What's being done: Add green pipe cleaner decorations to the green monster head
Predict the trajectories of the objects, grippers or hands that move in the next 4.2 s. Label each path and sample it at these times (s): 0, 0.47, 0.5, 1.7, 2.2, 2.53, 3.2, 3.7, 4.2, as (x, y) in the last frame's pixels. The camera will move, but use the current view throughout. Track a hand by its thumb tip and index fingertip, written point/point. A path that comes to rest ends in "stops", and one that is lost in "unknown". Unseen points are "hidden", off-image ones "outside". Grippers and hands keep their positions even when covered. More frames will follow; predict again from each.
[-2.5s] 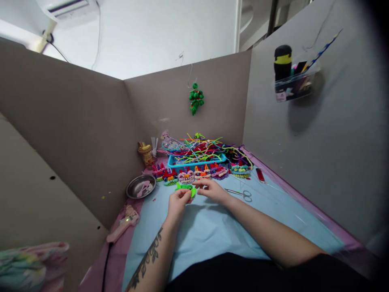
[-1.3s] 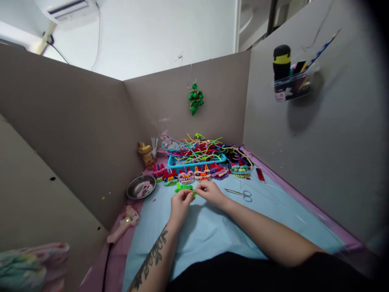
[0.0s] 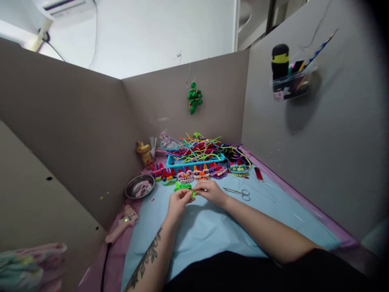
lime green pipe cleaner piece: (193, 195) (192, 193) (192, 193) (191, 189) stops

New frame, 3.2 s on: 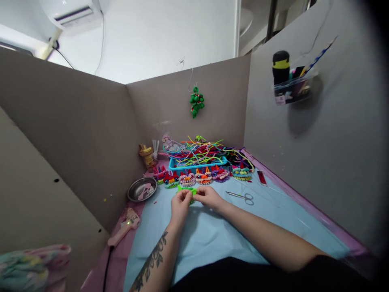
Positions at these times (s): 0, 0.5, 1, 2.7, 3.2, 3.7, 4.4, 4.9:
pink hot glue gun: (125, 227) (125, 227) (125, 227) hidden (183, 211) stops

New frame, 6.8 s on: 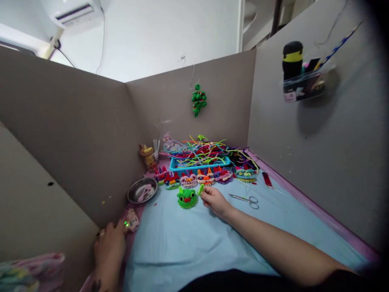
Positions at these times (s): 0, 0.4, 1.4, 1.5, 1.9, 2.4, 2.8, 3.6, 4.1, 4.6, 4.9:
lime green pipe cleaner piece: (201, 190) (199, 196) (197, 199) stops
left hand: (126, 228)/(125, 227) (196, 206)/(195, 206) (198, 205)/(197, 210) (198, 205)/(197, 210) stops
right hand: (200, 193)/(204, 198) (198, 199)/(199, 203) (195, 203)/(197, 205) stops

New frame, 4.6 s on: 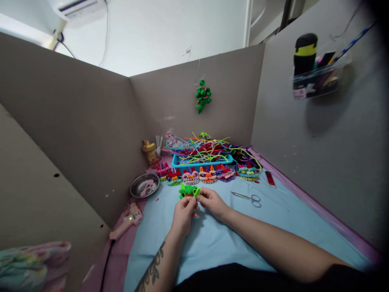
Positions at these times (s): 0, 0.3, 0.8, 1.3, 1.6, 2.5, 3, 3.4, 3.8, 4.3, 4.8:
lime green pipe cleaner piece: (197, 192) (197, 194) (199, 194) (200, 195) (199, 195) (199, 196) (199, 196) (207, 189) (200, 193) (202, 195) (202, 198)
left hand: (196, 198)/(198, 203) (197, 199)/(198, 204) (198, 200)/(198, 205) (199, 201)/(199, 206) (198, 199)/(198, 206) (198, 202)/(195, 209) (198, 201)/(196, 208) (198, 203)/(194, 210) (196, 200)/(193, 207) (194, 207)/(196, 201) (196, 210)/(198, 198)
right hand: (196, 197)/(199, 201) (196, 197)/(198, 201) (196, 198)/(198, 202) (197, 199)/(199, 202) (196, 198)/(198, 203) (196, 203)/(198, 205) (197, 202)/(199, 206) (209, 193)/(209, 198) (198, 198)/(203, 202) (203, 196)/(201, 197) (204, 198)/(200, 197)

